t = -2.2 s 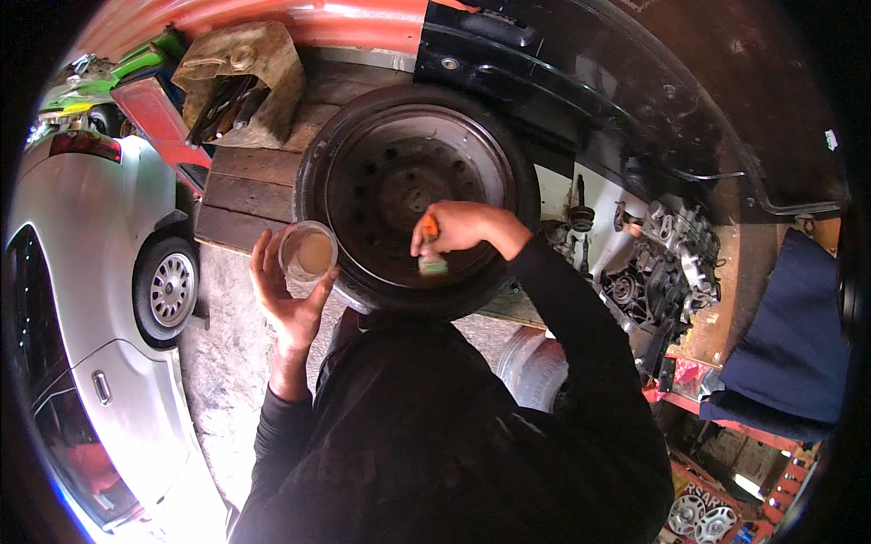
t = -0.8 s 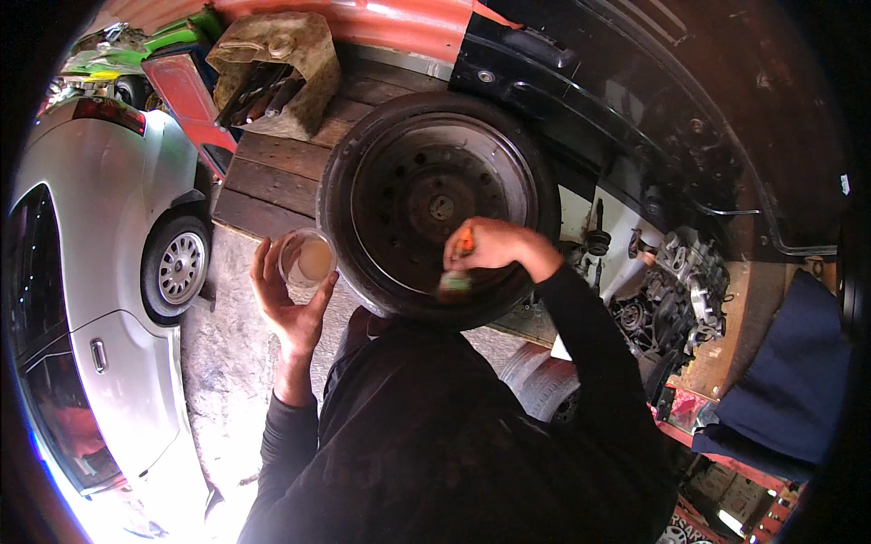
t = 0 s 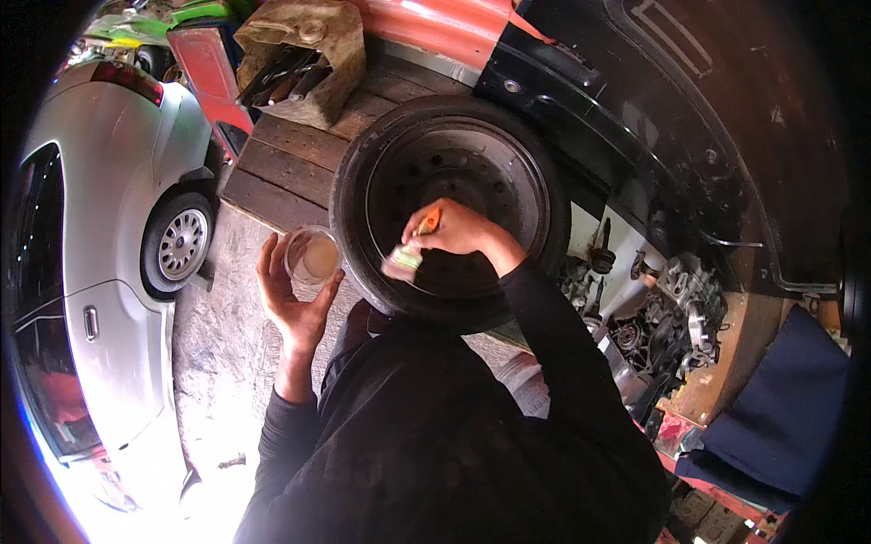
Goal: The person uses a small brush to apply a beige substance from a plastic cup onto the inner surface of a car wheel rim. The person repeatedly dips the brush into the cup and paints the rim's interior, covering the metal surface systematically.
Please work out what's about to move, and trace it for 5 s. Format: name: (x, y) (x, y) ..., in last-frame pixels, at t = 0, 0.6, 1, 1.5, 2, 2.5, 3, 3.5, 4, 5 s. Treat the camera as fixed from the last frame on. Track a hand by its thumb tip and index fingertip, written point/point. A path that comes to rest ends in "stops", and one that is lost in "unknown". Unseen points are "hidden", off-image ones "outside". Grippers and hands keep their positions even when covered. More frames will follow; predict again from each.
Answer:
clear plastic cup: (313, 257) (316, 251) (309, 256) (309, 259) (308, 260) (315, 251) (325, 250) (357, 249) (389, 249) (401, 252)
orange-handled paintbrush: (414, 245) (395, 221) (404, 190) (485, 145) (452, 156) (415, 182) (407, 210) (430, 237) (475, 252) (475, 268)
left hand: (336, 271)/(271, 232) (342, 266)/(275, 228) (336, 271)/(267, 234) (337, 275)/(269, 237) (337, 274)/(269, 236) (341, 268)/(275, 227) (352, 268)/(289, 223) unknown
right hand: (408, 230)/(403, 228) (399, 217)/(396, 216) (404, 184)/(398, 182) (480, 142)/(480, 136) (450, 153)/(448, 149) (410, 185)/(409, 181) (405, 211)/(402, 208) (428, 233)/(422, 230) (469, 252)/(466, 247) (478, 274)/(474, 262)

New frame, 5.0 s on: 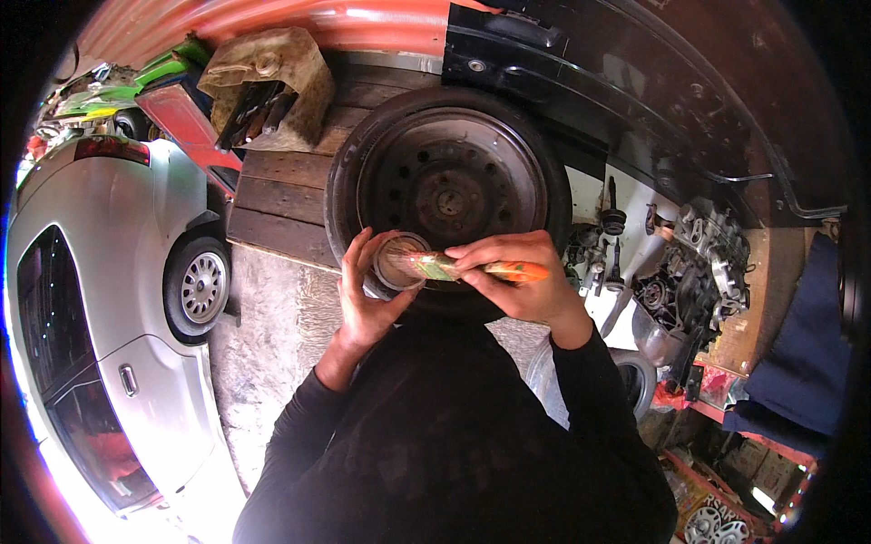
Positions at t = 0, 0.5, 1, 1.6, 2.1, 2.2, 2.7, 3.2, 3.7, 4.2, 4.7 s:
clear plastic cup: (397, 264) (405, 269) (415, 267) (388, 251) (359, 253) (357, 252) (365, 253) (365, 251) (362, 256) (369, 250) (361, 255)
orange-handled paintbrush: (465, 268) (457, 276) (462, 271) (531, 191) (431, 149) (442, 152) (442, 152) (427, 153) (397, 177) (398, 173) (488, 163)
left hand: (417, 285)/(369, 227) (428, 288)/(384, 232) (433, 289)/(396, 230) (405, 269)/(356, 214) (377, 273)/(323, 218) (377, 271)/(322, 216) (383, 273)/(330, 218) (382, 271)/(328, 216) (380, 273)/(322, 221) (390, 270)/(335, 216) (381, 273)/(323, 223)
right hand: (469, 273)/(464, 262) (450, 280)/(444, 270) (452, 279)/(448, 269) (546, 192)/(539, 186) (440, 148)/(438, 142) (445, 151)/(445, 145) (438, 154)/(433, 148) (424, 154)/(418, 151) (397, 175)/(391, 175) (405, 183)/(399, 178) (474, 178)/(473, 168)

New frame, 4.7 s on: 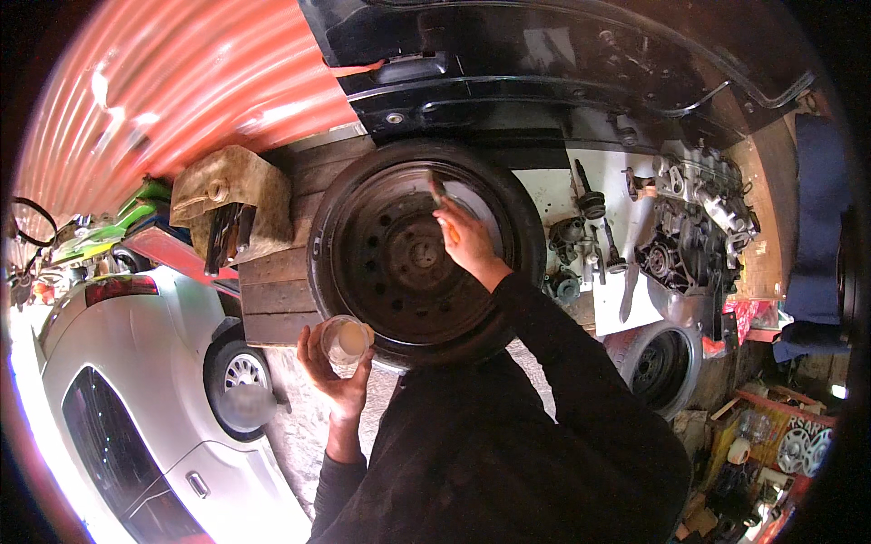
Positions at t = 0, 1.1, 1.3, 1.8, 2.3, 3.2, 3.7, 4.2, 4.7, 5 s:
orange-handled paintbrush: (442, 205) (463, 212) (431, 188) (434, 196) (448, 214) (464, 221) (448, 269) (459, 265) (473, 237) (469, 234)
right hand: (435, 225)/(430, 215) (450, 245)/(455, 242) (433, 221)/(434, 212) (436, 240)/(437, 230) (442, 246)/(444, 241) (450, 225)/(452, 220) (441, 268)/(449, 266) (455, 262)/(459, 256) (461, 233)/(474, 225) (456, 238)/(467, 230)

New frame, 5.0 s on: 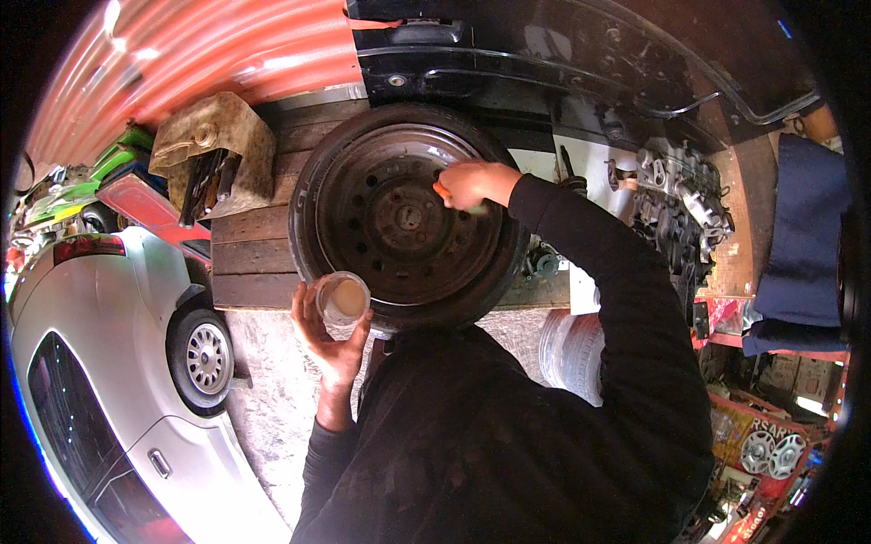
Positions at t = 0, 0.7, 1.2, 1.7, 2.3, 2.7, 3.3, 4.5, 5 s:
clear plastic cup: (342, 301) (333, 303) (322, 301) (319, 300) (321, 296) (305, 305) (304, 309) (275, 292) (300, 303)
orange-handled paintbrush: (459, 200) (455, 210) (426, 245) (377, 260) (421, 247) (365, 206) (372, 236) (389, 246) (394, 165)
left hand: (368, 311)/(301, 282) (361, 313)/(291, 288) (349, 310)/(278, 288) (342, 308)/(273, 286) (342, 304)/(274, 282) (330, 311)/(260, 294) (326, 312)/(256, 296) (290, 295)/(247, 275) (317, 311)/(261, 289)
right hand: (446, 203)/(457, 196) (444, 215)/(448, 208) (417, 233)/(422, 236) (367, 254)/(377, 250) (407, 251)/(410, 250) (364, 196)/(361, 196) (363, 228)/(364, 232) (379, 238)/(382, 242) (400, 157)/(395, 160)

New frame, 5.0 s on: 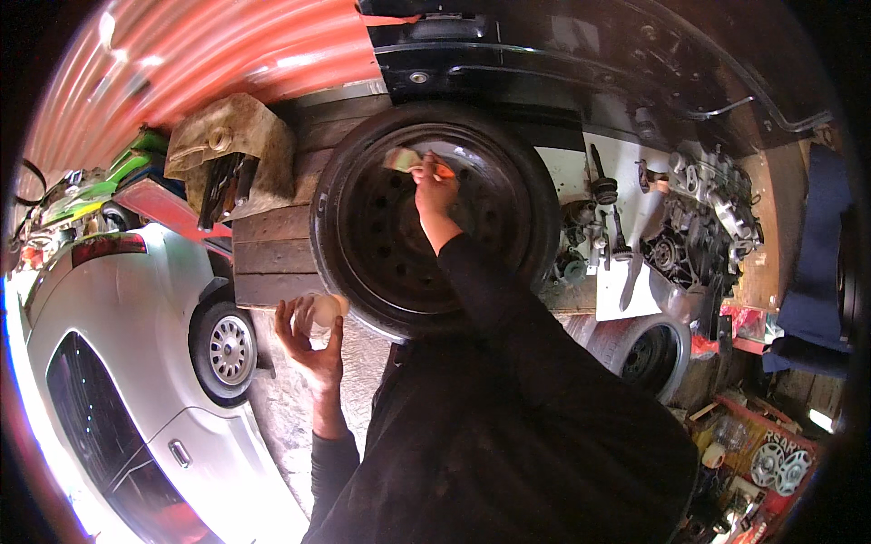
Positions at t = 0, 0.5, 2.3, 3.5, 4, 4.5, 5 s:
clear plastic cup: (321, 311) (349, 319) hidden (348, 315) (343, 326) (354, 316) (334, 334)
orange-handled paintbrush: (418, 165) (393, 218) (449, 165) (466, 165) (376, 193) (467, 162) (414, 195)
left hand: (339, 319)/(281, 298) (375, 327)/(309, 304) unknown
right hand: (423, 157)/(418, 159) (394, 215)/(393, 208) (445, 175)/(442, 166) (463, 190)/(462, 185) (380, 222)/(380, 214) (466, 188)/(463, 184) (408, 200)/(406, 195)

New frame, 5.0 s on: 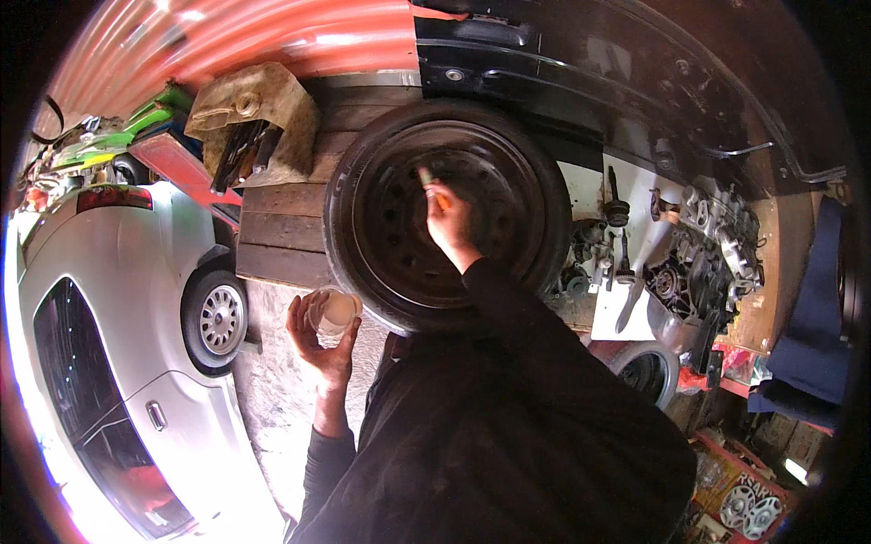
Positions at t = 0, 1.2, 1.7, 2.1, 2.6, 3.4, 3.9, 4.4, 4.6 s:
clear plastic cup: (335, 313) (339, 307) (347, 308) (346, 307) (349, 305) (353, 302) (358, 297) (352, 303) (346, 308)
orange-handled paintbrush: (433, 189) (415, 181) (447, 165) (446, 182) (416, 185) (411, 229) (452, 240) (448, 228) (424, 202)
left hand: (357, 320)/(296, 294) (363, 315)/(301, 287) (369, 316)/(308, 285) (369, 317)/(307, 286) (369, 316)/(311, 283) (373, 313)/(314, 279) (380, 308)/(322, 275) (376, 313)/(316, 284) (371, 317)/(309, 290)
right hand: (426, 193)/(425, 187) (421, 175)/(417, 175) (450, 162)/(446, 161) (448, 178)/(442, 179) (429, 181)/(425, 181) (409, 217)/(406, 220) (444, 245)/(439, 242) (451, 229)/(444, 231) (431, 221)/(425, 218)

